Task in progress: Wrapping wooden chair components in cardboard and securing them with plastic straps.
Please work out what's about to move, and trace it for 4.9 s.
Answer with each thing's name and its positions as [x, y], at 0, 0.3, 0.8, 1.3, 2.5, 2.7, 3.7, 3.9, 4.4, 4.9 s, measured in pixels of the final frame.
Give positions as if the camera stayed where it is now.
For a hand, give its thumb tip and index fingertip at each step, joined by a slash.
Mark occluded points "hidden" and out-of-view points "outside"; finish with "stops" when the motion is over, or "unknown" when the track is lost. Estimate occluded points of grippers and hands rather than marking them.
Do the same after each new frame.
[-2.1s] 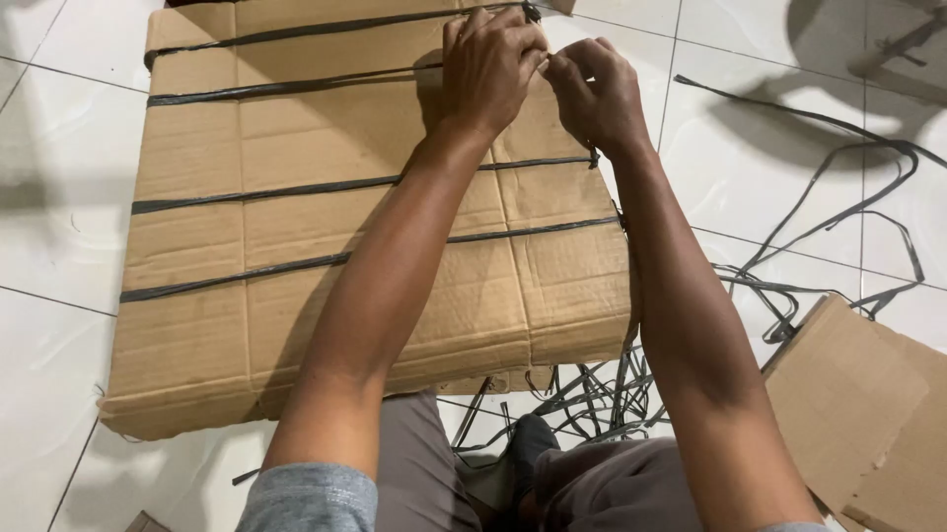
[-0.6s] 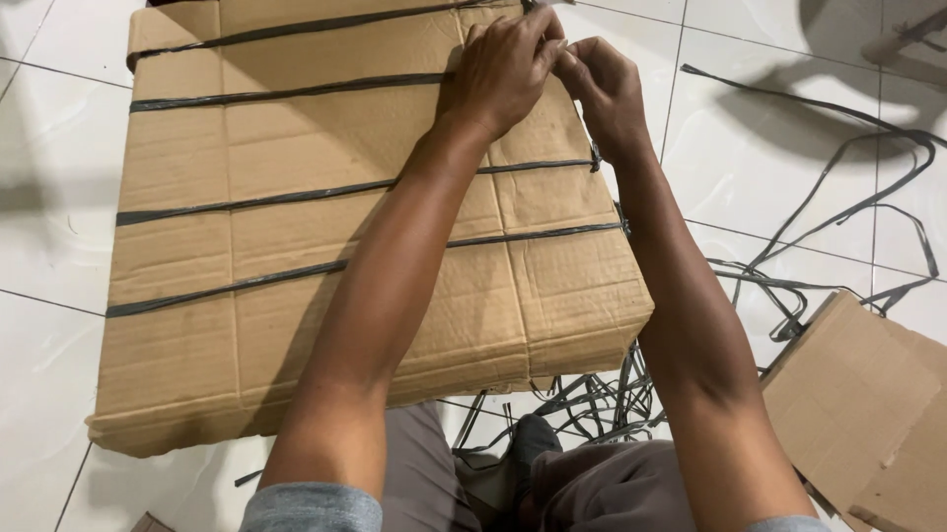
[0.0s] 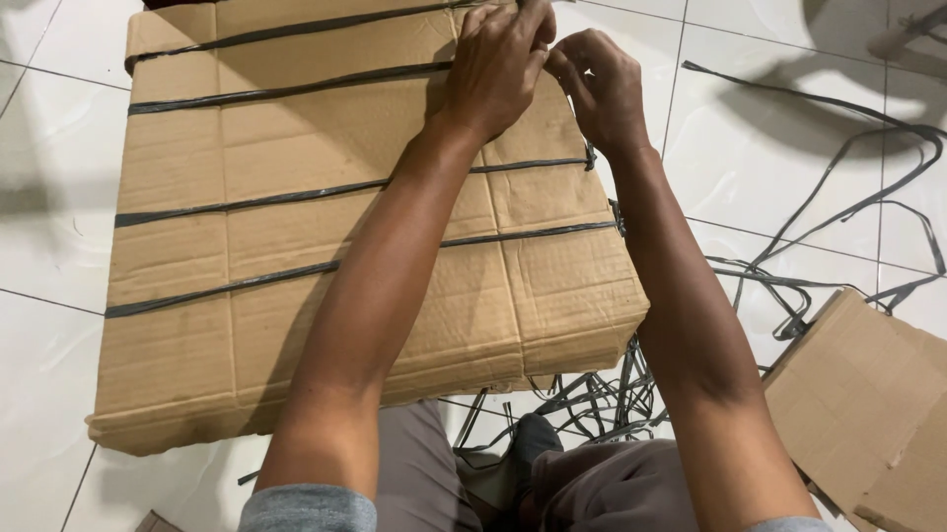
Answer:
left hand: [541, 44]/[545, 30] [544, 37]/[541, 32] [550, 42]/[540, 41] [550, 40]/[539, 46] [549, 51]/[541, 53] [552, 58]/[542, 55] [541, 53]/[547, 53] [541, 60]/[553, 50] stops
right hand: [549, 54]/[557, 58] [550, 60]/[548, 60] [564, 49]/[546, 62] [559, 46]/[545, 62] [566, 63]/[555, 67] [565, 63]/[546, 65] [552, 58]/[533, 60] [566, 43]/[557, 62] [571, 38]/[562, 59] [564, 59]/[549, 71]

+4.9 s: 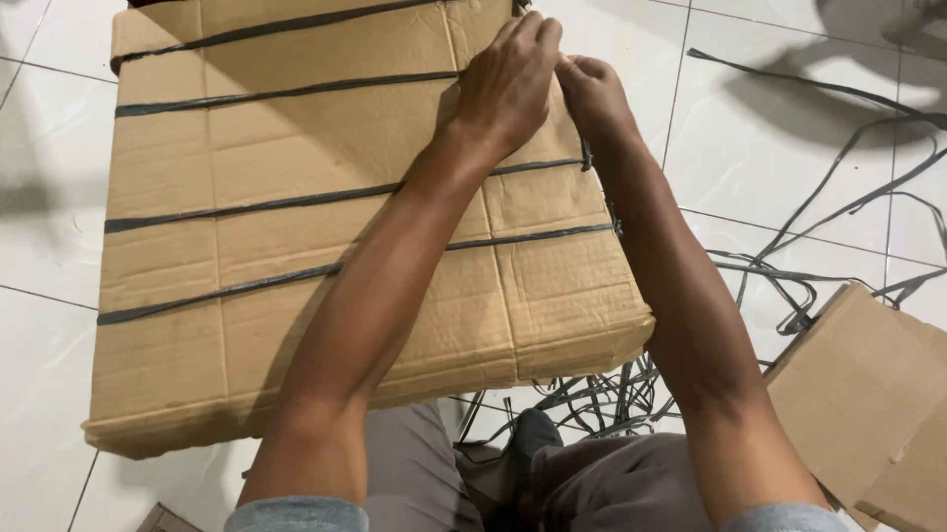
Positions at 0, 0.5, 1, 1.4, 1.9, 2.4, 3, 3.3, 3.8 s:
black plastic strap: [326, 87] [337, 78] [386, 64] [368, 66] stops
left hand: [535, 61]/[547, 44] [548, 48]/[544, 39] [367, 29]/[364, 45] [231, 101]/[197, 71] [214, 100]/[193, 82] [208, 91]/[209, 89] [206, 82]/[208, 100] [201, 78]/[207, 95] [202, 79]/[218, 112]
right hand: [560, 57]/[546, 69] [565, 45]/[556, 63] [570, 40]/[576, 10] [535, 74]/[538, 41] [541, 71]/[542, 41] stops

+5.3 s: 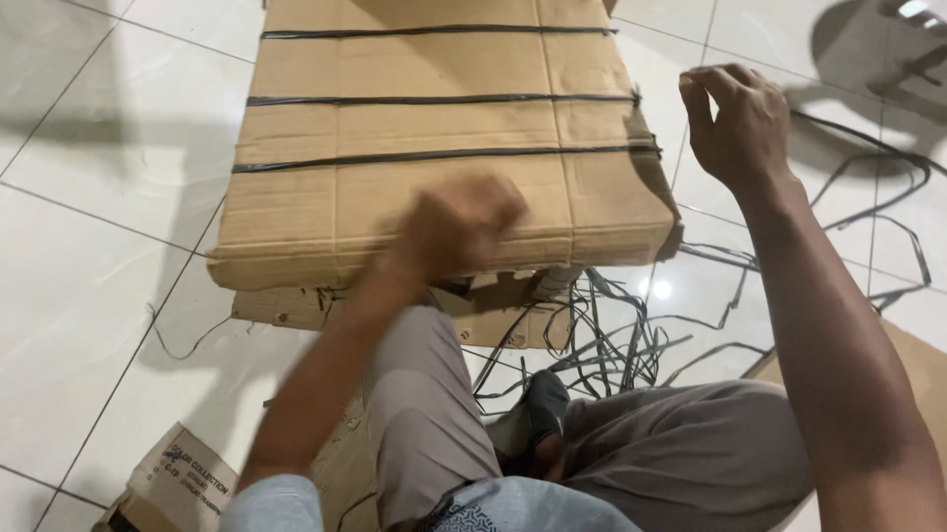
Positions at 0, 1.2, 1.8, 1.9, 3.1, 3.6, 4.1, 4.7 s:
black plastic strap: hidden [551, 362] [539, 370] [543, 359] [600, 338] [526, 313] [592, 294] [536, 298]
left hand: [512, 200]/[509, 212] [541, 370]/[542, 362] [542, 370]/[540, 363] [540, 363]/[541, 357] [590, 339]/[588, 348] [478, 307]/[465, 279] [200, 292]/[221, 299] [277, 174]/[288, 198]
right hand: [690, 82]/[687, 89] [548, 374]/[550, 366] [528, 393]/[533, 393] [534, 376]/[541, 378] [641, 323]/[649, 313] [581, 320]/[589, 318] [673, 304]/[679, 290] [733, 223]/[726, 218]

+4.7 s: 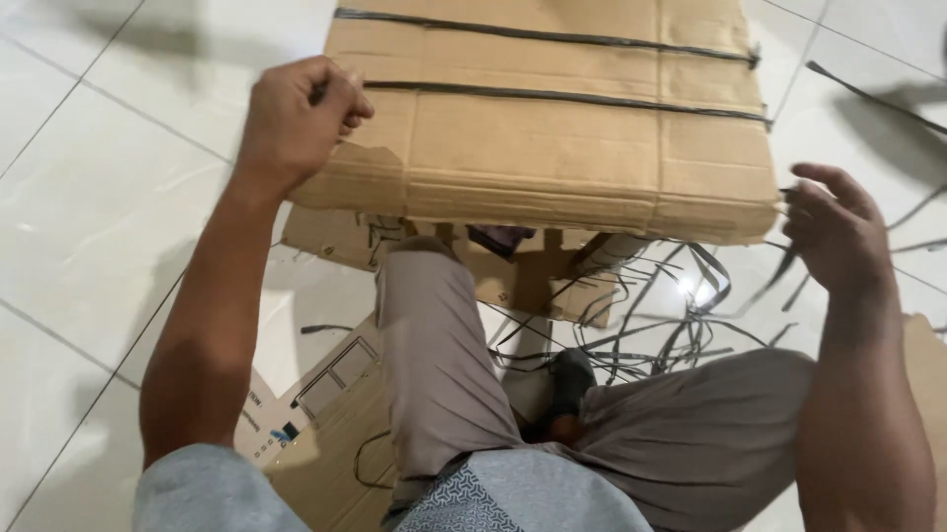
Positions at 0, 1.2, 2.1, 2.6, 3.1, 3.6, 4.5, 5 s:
black plastic strap: [592, 236] [453, 129] [448, 146] [444, 148] [440, 152] [433, 153] [423, 160] [436, 157]
left hand: [354, 68]/[359, 98] [648, 128]/[665, 125] [715, 158]/[734, 152] [717, 165]/[750, 118] [722, 157]/[741, 127] [711, 176]/[754, 166] [712, 191]/[733, 183] [729, 186]/[736, 167]
right hand: [818, 184]/[810, 178] [821, 157]/[789, 148] [740, 159]/[745, 150] [745, 153]/[745, 155] [736, 162]/[720, 176] [739, 158]/[720, 159] [734, 166]/[722, 176] [734, 167]/[712, 162]

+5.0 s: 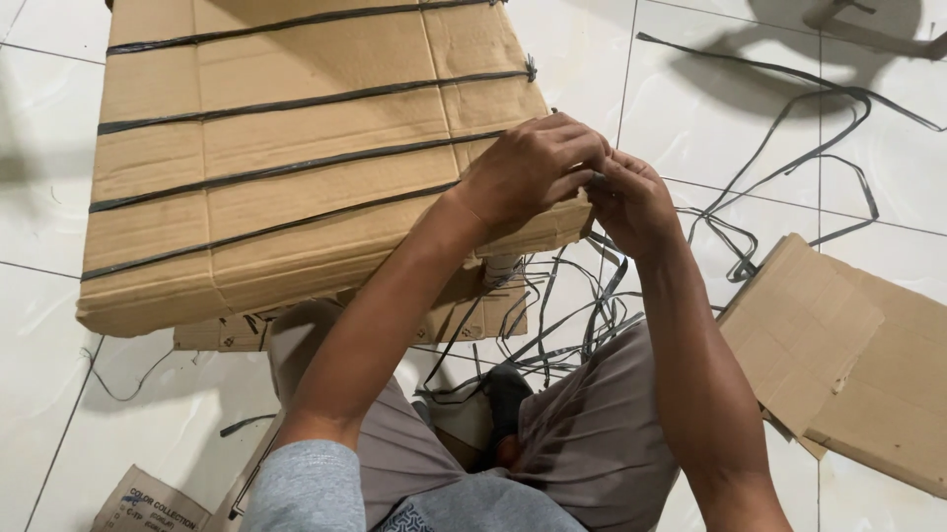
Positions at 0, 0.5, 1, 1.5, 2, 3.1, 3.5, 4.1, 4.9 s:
left hand: [599, 180]/[600, 162] [592, 161]/[579, 154] [593, 150]/[588, 154] [590, 141]/[584, 146] [593, 142]/[593, 143] [591, 177]/[589, 162] [589, 171]/[582, 163] [586, 172]/[586, 162] [588, 176]/[582, 172]
right hand: [608, 157]/[588, 156] [589, 169]/[583, 169] [590, 163]/[575, 173] [586, 160]/[579, 174] [597, 169]/[569, 182] [599, 170]/[587, 182] [594, 179]/[597, 168] [594, 187]/[592, 179] [613, 181]/[611, 168]

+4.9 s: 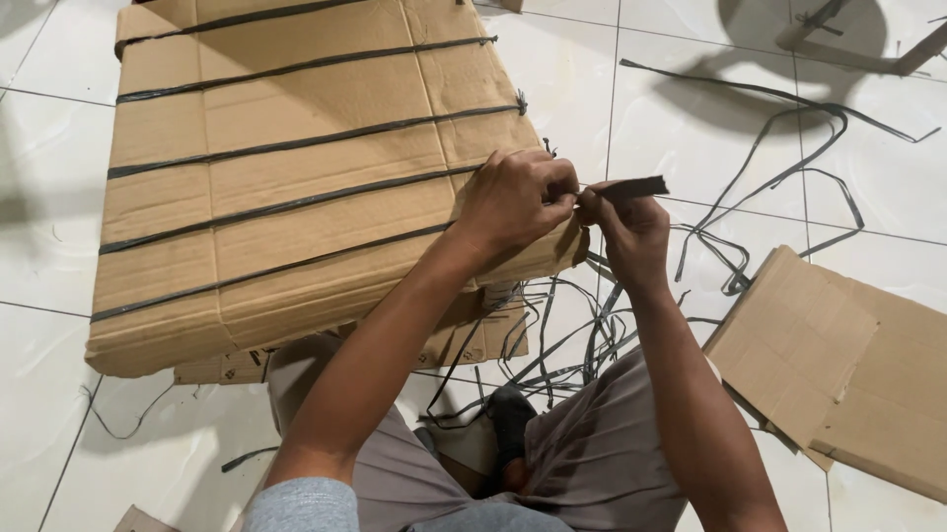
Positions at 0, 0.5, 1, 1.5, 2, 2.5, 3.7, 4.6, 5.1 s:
left hand: [571, 197]/[565, 193] [567, 196]/[562, 194] [568, 197]/[561, 194] [570, 207]/[566, 196] [564, 202]/[554, 200] [558, 198]/[550, 196] [582, 207]/[573, 198] [539, 353]/[532, 348] [560, 397]/[559, 385]
right hand: [594, 201]/[592, 189] [584, 196]/[578, 191] [582, 201]/[581, 208] [594, 195]/[579, 207] [594, 208]/[582, 213] [592, 226]/[579, 233] [587, 235]/[575, 232] [611, 275]/[604, 259] [645, 351]/[639, 334]

